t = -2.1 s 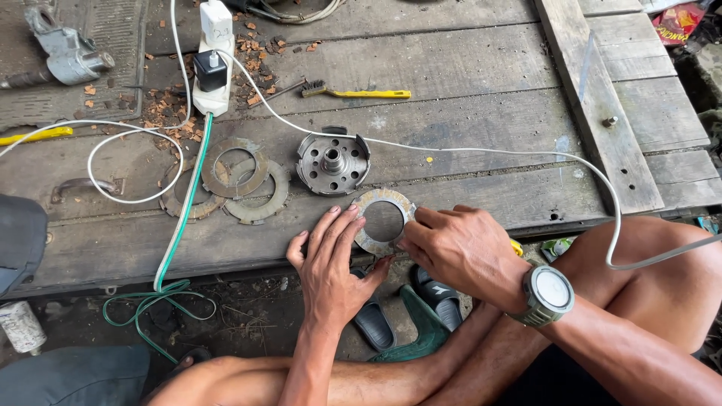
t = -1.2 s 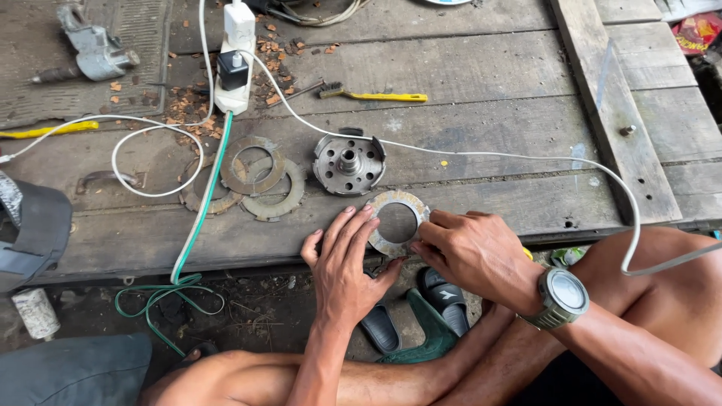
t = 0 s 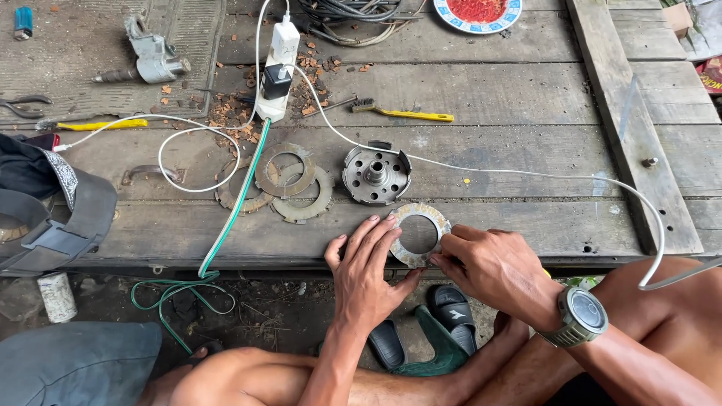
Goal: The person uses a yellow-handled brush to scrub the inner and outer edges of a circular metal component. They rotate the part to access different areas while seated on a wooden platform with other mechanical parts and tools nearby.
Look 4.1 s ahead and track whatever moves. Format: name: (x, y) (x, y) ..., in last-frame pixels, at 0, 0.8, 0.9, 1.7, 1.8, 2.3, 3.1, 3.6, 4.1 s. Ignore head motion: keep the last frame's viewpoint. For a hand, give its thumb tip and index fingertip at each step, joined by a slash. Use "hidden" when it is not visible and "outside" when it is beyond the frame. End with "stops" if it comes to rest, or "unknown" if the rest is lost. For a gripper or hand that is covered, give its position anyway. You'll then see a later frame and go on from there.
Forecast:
silver ring-shaped clutch plate with yellowish residue: (419, 235) (418, 235) (418, 234) (418, 235) (418, 235) (417, 235) (419, 235) (408, 231) (398, 235)
yellow-handled utility knife: (545, 273) hidden hidden hidden hidden hidden (553, 265) (471, 226) (464, 237)
left hand: (420, 267)/(399, 231) (421, 268)/(399, 231) (421, 268)/(399, 231) (419, 269)/(399, 231) (421, 268)/(399, 231) (421, 269)/(399, 232) (426, 266)/(399, 231) (403, 261)/(392, 238) (390, 256)/(383, 238)
right hand: (440, 262)/(454, 261) (439, 260)/(454, 261) (440, 260)/(454, 261) (440, 261)/(454, 262) (442, 261)/(454, 261) (441, 261)/(453, 261) (443, 248)/(467, 243) (460, 234)/(463, 222) (450, 247)/(457, 230)

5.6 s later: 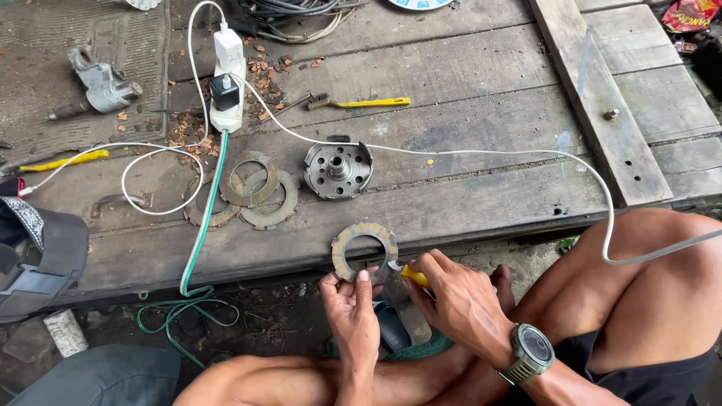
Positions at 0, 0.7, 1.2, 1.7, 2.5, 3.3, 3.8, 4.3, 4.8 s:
left hand: (361, 275)/(352, 269) (373, 273)/(364, 273) (381, 274)/(362, 276) (375, 274)/(354, 275) (378, 278)/(324, 255) stops

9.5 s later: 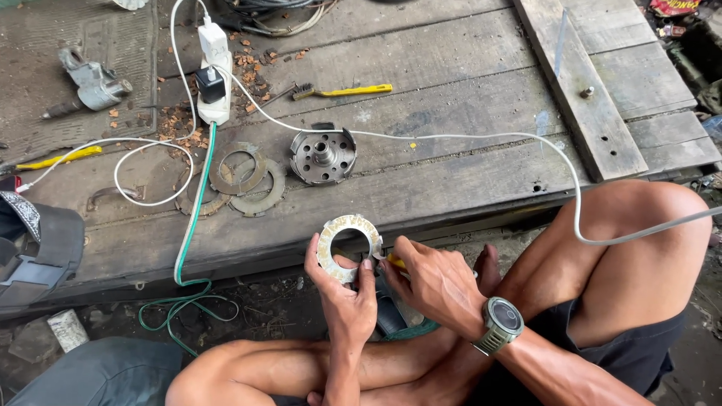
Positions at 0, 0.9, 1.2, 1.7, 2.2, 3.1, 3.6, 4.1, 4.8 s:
right hand: (382, 264)/(407, 264) (388, 256)/(409, 255) (384, 260)/(408, 261) (388, 258)/(412, 259) (387, 257)/(411, 258) (386, 258)/(410, 260) (389, 250)/(413, 253) (387, 255)/(411, 259) (387, 255)/(412, 259)

